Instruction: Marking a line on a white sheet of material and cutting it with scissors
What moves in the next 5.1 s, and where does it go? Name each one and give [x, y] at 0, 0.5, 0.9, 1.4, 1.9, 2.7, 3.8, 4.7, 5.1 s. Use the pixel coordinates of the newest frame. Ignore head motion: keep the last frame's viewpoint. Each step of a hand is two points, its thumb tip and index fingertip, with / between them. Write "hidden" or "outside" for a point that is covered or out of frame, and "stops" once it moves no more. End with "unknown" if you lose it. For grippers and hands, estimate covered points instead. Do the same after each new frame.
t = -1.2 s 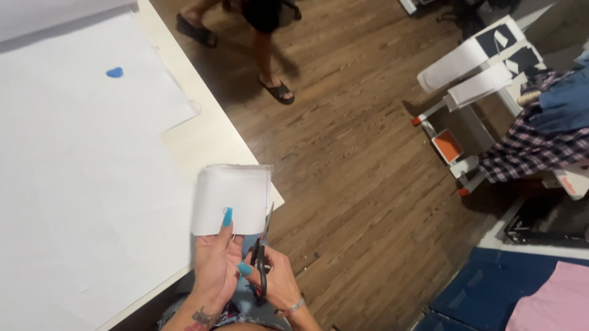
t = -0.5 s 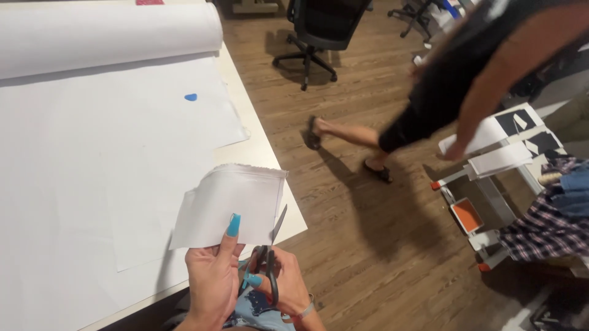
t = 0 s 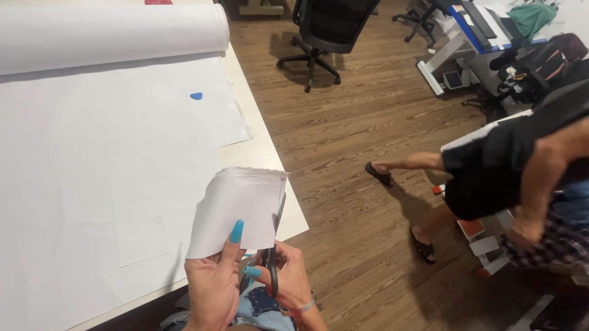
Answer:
white fabric strip: [239, 208] [244, 210] [244, 213] [245, 217] [235, 207] [244, 216] [275, 120] [258, 190] [258, 188]
black-handled scissors: [272, 248] [276, 249] [275, 252] [278, 251] [274, 241] [282, 240] [327, 249] [311, 264] [304, 267]
left hand: [237, 229]/[227, 209] [241, 232]/[229, 208] [242, 235]/[227, 212] [242, 238]/[231, 216] [232, 229]/[220, 208] [245, 236]/[227, 213] [284, 176]/[281, 172] [270, 233]/[247, 244] [272, 230]/[260, 236]
right hand: [246, 268]/[255, 265] [252, 264]/[262, 266] [250, 264]/[263, 274] [247, 256]/[263, 265] [242, 261]/[254, 258] [260, 246]/[264, 245] [310, 253]/[312, 276] [302, 276]/[312, 289] [295, 277]/[307, 291]

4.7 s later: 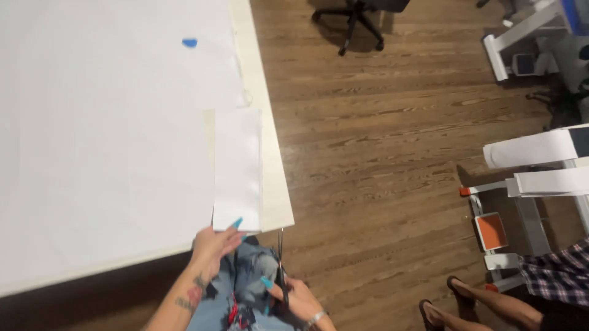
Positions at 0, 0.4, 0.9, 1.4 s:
black-handled scissors: [280, 268] [273, 269] [272, 257] [272, 253]
left hand: [238, 224]/[215, 228] [244, 219]/[233, 221] [250, 226]/[242, 225] [251, 223]/[242, 226]
right hand: [265, 282]/[275, 297] [259, 279]/[271, 296] [258, 268]/[271, 285] [260, 259]/[268, 280]

